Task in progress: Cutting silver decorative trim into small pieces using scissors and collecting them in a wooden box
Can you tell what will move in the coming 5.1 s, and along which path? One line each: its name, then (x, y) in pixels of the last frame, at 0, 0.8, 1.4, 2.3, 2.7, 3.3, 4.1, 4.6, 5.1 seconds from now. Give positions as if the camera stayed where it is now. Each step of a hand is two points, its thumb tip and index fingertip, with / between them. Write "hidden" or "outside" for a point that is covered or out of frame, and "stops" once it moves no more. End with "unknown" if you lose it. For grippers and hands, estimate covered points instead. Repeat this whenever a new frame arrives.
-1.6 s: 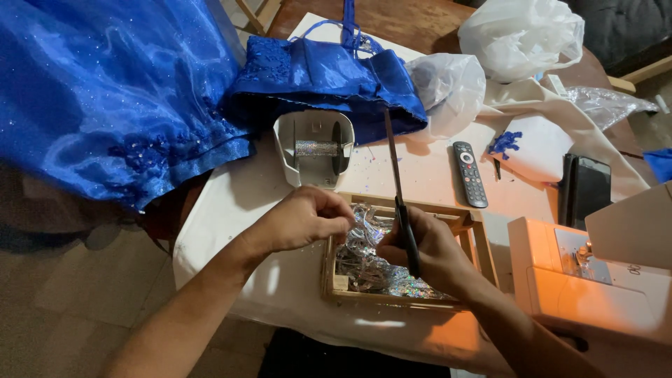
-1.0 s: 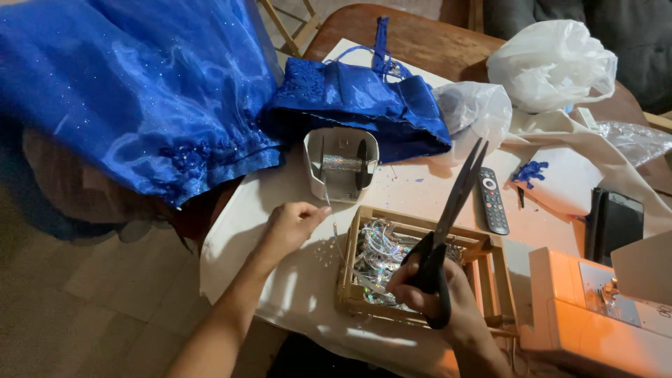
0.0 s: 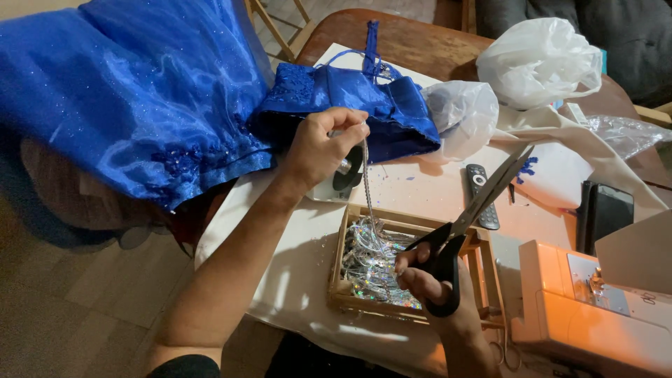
long strand of silver sequin trim: (368, 194) (317, 287) (327, 294) (343, 163) (346, 164) (319, 242) (313, 229) (310, 227) (304, 235)
left hand: (365, 128)/(367, 133) (310, 244)/(310, 245) (332, 209)/(318, 217) (364, 35)/(360, 58) (353, 38)/(342, 68) (323, 212)/(317, 214) (326, 144)/(330, 152) (345, 16)/(335, 41) unknown

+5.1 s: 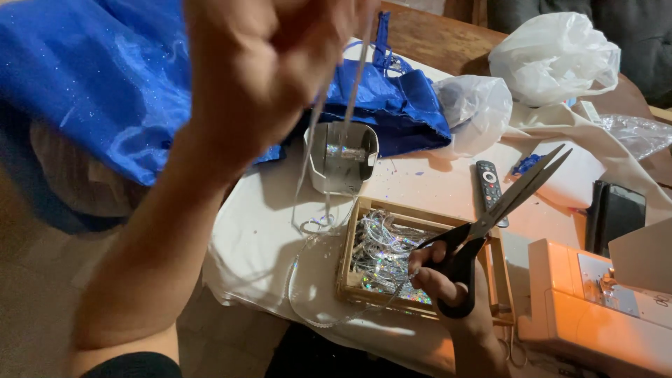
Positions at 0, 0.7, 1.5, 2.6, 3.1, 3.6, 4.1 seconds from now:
long strand of silver sequin trim: (313, 226) (316, 248) (319, 234) (314, 237) (311, 252) stops
black spool of silver trim: (344, 152) (344, 152) (329, 163) (338, 154) (341, 154) (345, 152) (349, 131)

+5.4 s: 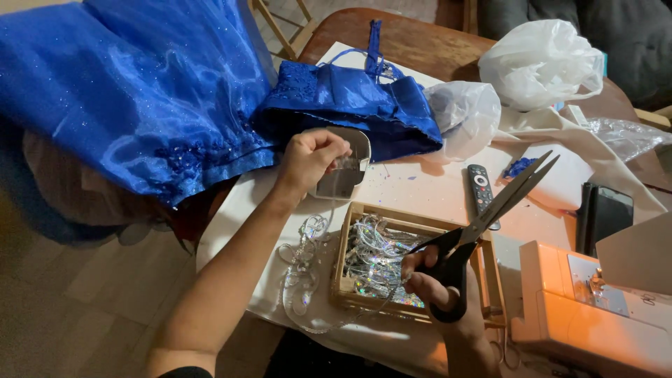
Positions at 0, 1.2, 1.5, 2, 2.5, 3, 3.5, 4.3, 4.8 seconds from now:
long strand of silver sequin trim: (302, 255) (309, 253) (313, 275) (312, 267) (307, 249) (308, 249) (313, 252) (308, 259) (310, 259)
left hand: (345, 143)/(347, 151) (326, 183)/(305, 205) (339, 211)/(340, 205) (334, 201)/(331, 213) (345, 155)/(345, 164) (356, 73)/(353, 89) (356, 42)/(352, 52) (312, 162)/(298, 174) (333, 154)/(307, 145)

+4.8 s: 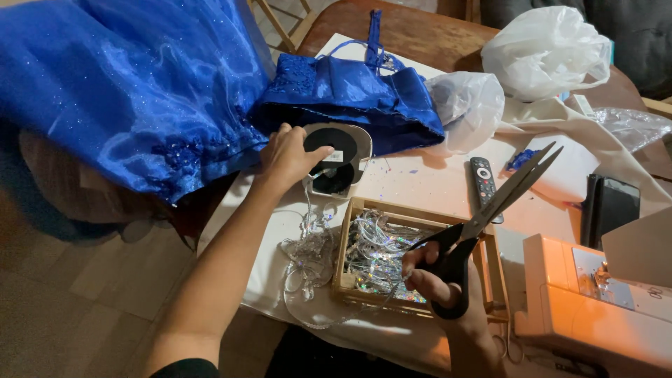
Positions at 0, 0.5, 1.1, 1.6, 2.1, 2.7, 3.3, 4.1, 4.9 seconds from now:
large black-handled scissors: (471, 229) (471, 230) (470, 230) (482, 242) (553, 250) (533, 239) (536, 247) (377, 282) (426, 241)
long strand of silver sequin trim: (309, 256) (307, 254) (309, 254) (310, 252) (340, 241) (333, 229) (321, 257) (321, 261) (317, 228)
black spool of silver trim: (331, 159) (345, 149) (338, 164) (329, 153) stops
left hand: (331, 149)/(305, 140) (349, 124)/(328, 136) (357, 148)/(344, 152) (400, 297)/(402, 254) (349, 241)/(351, 237) (340, 226)/(341, 228) (345, 225)/(343, 231) (365, 238)/(361, 242) (367, 246)/(367, 251)
right hand: (414, 276)/(429, 260) (413, 277)/(429, 262) (413, 277)/(429, 262) (414, 279)/(436, 268) (509, 263)/(529, 261) (503, 257)/(514, 256) (499, 274)/(515, 280) (378, 298)/(375, 349) (378, 294)/(384, 280)

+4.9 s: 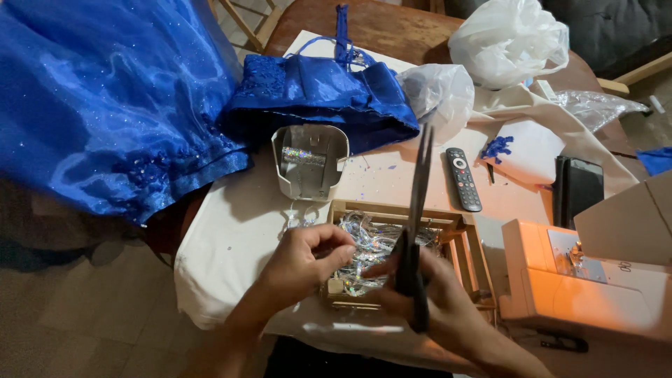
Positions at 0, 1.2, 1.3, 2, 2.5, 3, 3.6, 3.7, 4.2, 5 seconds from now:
large black-handled scissors: (411, 239) (511, 196) (511, 195) (401, 309) (374, 275) (418, 252) (439, 210) (476, 205) (514, 194) (381, 290)
long strand of silver sequin trim: (299, 236) (303, 257) (303, 257) (306, 268) (304, 273) (303, 281) (303, 256) (304, 273) (292, 260) (296, 276)
left hand: (352, 250)/(353, 254) (328, 224)/(328, 224) (327, 224)/(327, 224) (350, 222)/(349, 227) (355, 234)/(354, 240) (354, 239)/(357, 242) (376, 248)/(373, 251) (358, 239)/(360, 241) (326, 226)/(328, 228) (348, 232)/(348, 238)
right hand: (368, 298)/(372, 283) (479, 235)/(494, 223) (478, 235)/(493, 223) (439, 357)/(407, 360) (378, 305)/(379, 346) (382, 312)/(397, 289) (409, 253)/(423, 236) (438, 242)/(452, 225) (478, 231)/(492, 223) (400, 305)/(381, 321)

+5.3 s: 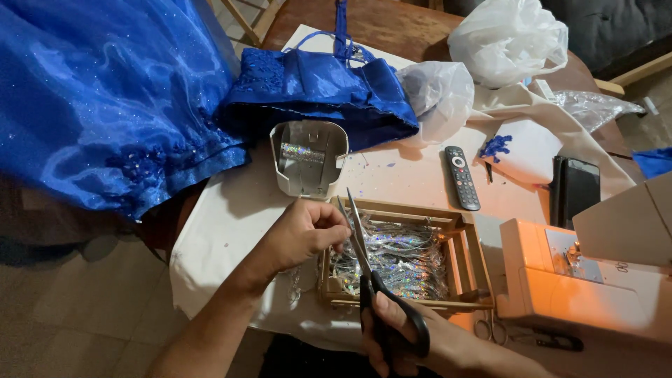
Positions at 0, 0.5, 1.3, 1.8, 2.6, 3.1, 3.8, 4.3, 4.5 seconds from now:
large black-handled scissors: (366, 273) (412, 246) (520, 200) (518, 203) (377, 285) (368, 280) (412, 204) (514, 189) (517, 194)
long strand of silver sequin trim: (295, 278) (294, 286) (297, 273) (293, 264) (291, 270) (291, 268) (298, 285) (290, 264) (291, 259)
left hand: (349, 234)/(346, 242) (349, 246)/(348, 252) (337, 241)/(337, 245) (328, 228)/(322, 234) (348, 226)/(346, 232) (339, 225)/(338, 232) (374, 253)/(372, 255) (340, 229)/(339, 229) (327, 219)/(325, 225)
right hand: (377, 296)/(368, 338) (376, 308)/(393, 288) (479, 240)/(494, 235) (484, 243)/(496, 237) (395, 303)/(382, 344) (377, 297)/(383, 339) (375, 253)/(390, 236) (470, 229)/(485, 217) (480, 233)/(493, 227)

